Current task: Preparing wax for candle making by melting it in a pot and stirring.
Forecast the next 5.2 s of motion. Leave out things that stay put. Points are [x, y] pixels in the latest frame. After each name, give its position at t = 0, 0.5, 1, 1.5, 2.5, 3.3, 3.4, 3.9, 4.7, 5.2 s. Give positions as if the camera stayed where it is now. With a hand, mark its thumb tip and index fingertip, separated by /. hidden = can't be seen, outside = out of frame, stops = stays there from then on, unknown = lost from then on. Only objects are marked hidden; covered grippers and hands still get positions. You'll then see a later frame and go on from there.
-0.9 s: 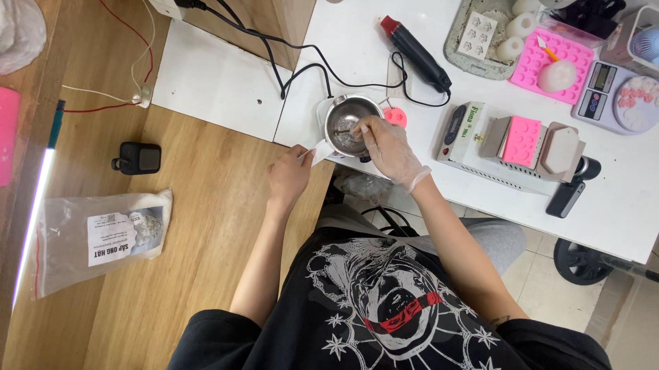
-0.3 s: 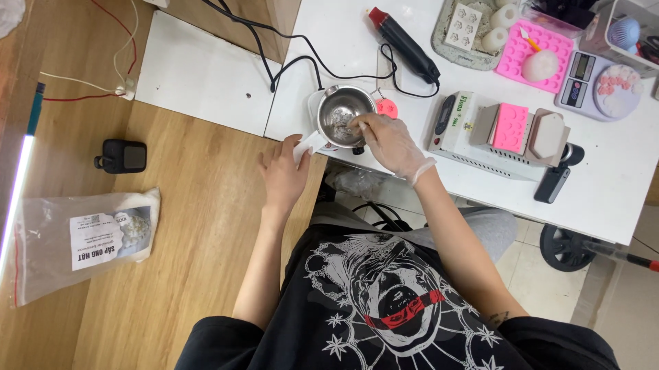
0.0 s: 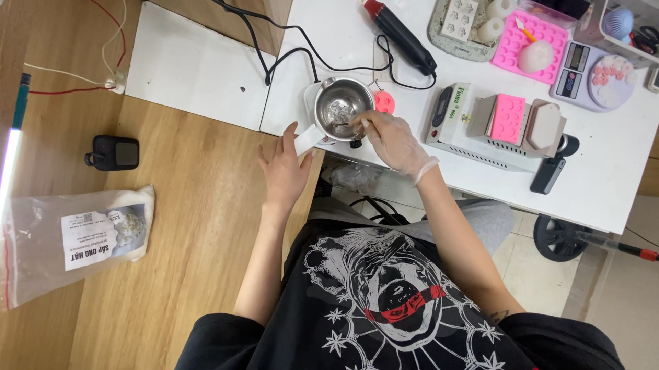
thin metal stirring spoon: [349, 124] [349, 130] [349, 131] [352, 130] [357, 130] [355, 116] [351, 113] [381, 90] [365, 99] [363, 98]
left hand: [310, 153]/[292, 123] [304, 156]/[294, 131] [304, 157]/[295, 132] [304, 156]/[294, 132] [302, 156]/[296, 137] [302, 161]/[297, 145] [303, 163]/[297, 146] [313, 164]/[304, 136] stops
right hand: [365, 125]/[356, 122] [368, 127]/[359, 126] [366, 129]/[358, 127] [368, 130]/[361, 129] [368, 131]/[362, 130] [372, 117]/[372, 115] [368, 122]/[368, 116] [390, 95]/[383, 87] [377, 106]/[371, 98] [377, 105]/[370, 97]

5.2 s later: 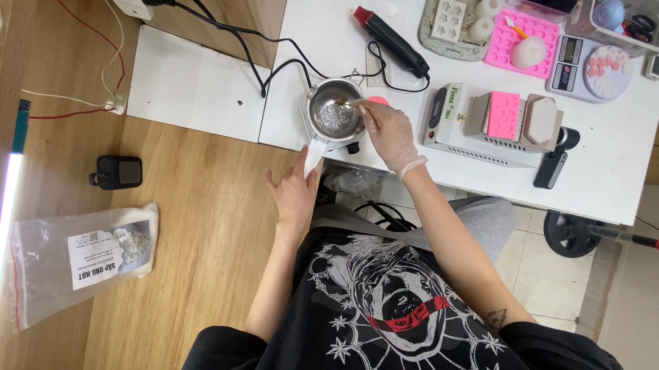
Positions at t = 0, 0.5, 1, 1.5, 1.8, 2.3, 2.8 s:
thin metal stirring spoon: [351, 105] [350, 108] [353, 111] [356, 113] [356, 115] [355, 112] [350, 123]
right hand: [365, 110]/[358, 103] [364, 111]/[357, 104] [369, 113]/[363, 108] [369, 114]/[366, 110] [367, 115]/[363, 113] [363, 117]/[363, 111] [360, 127]/[358, 120]

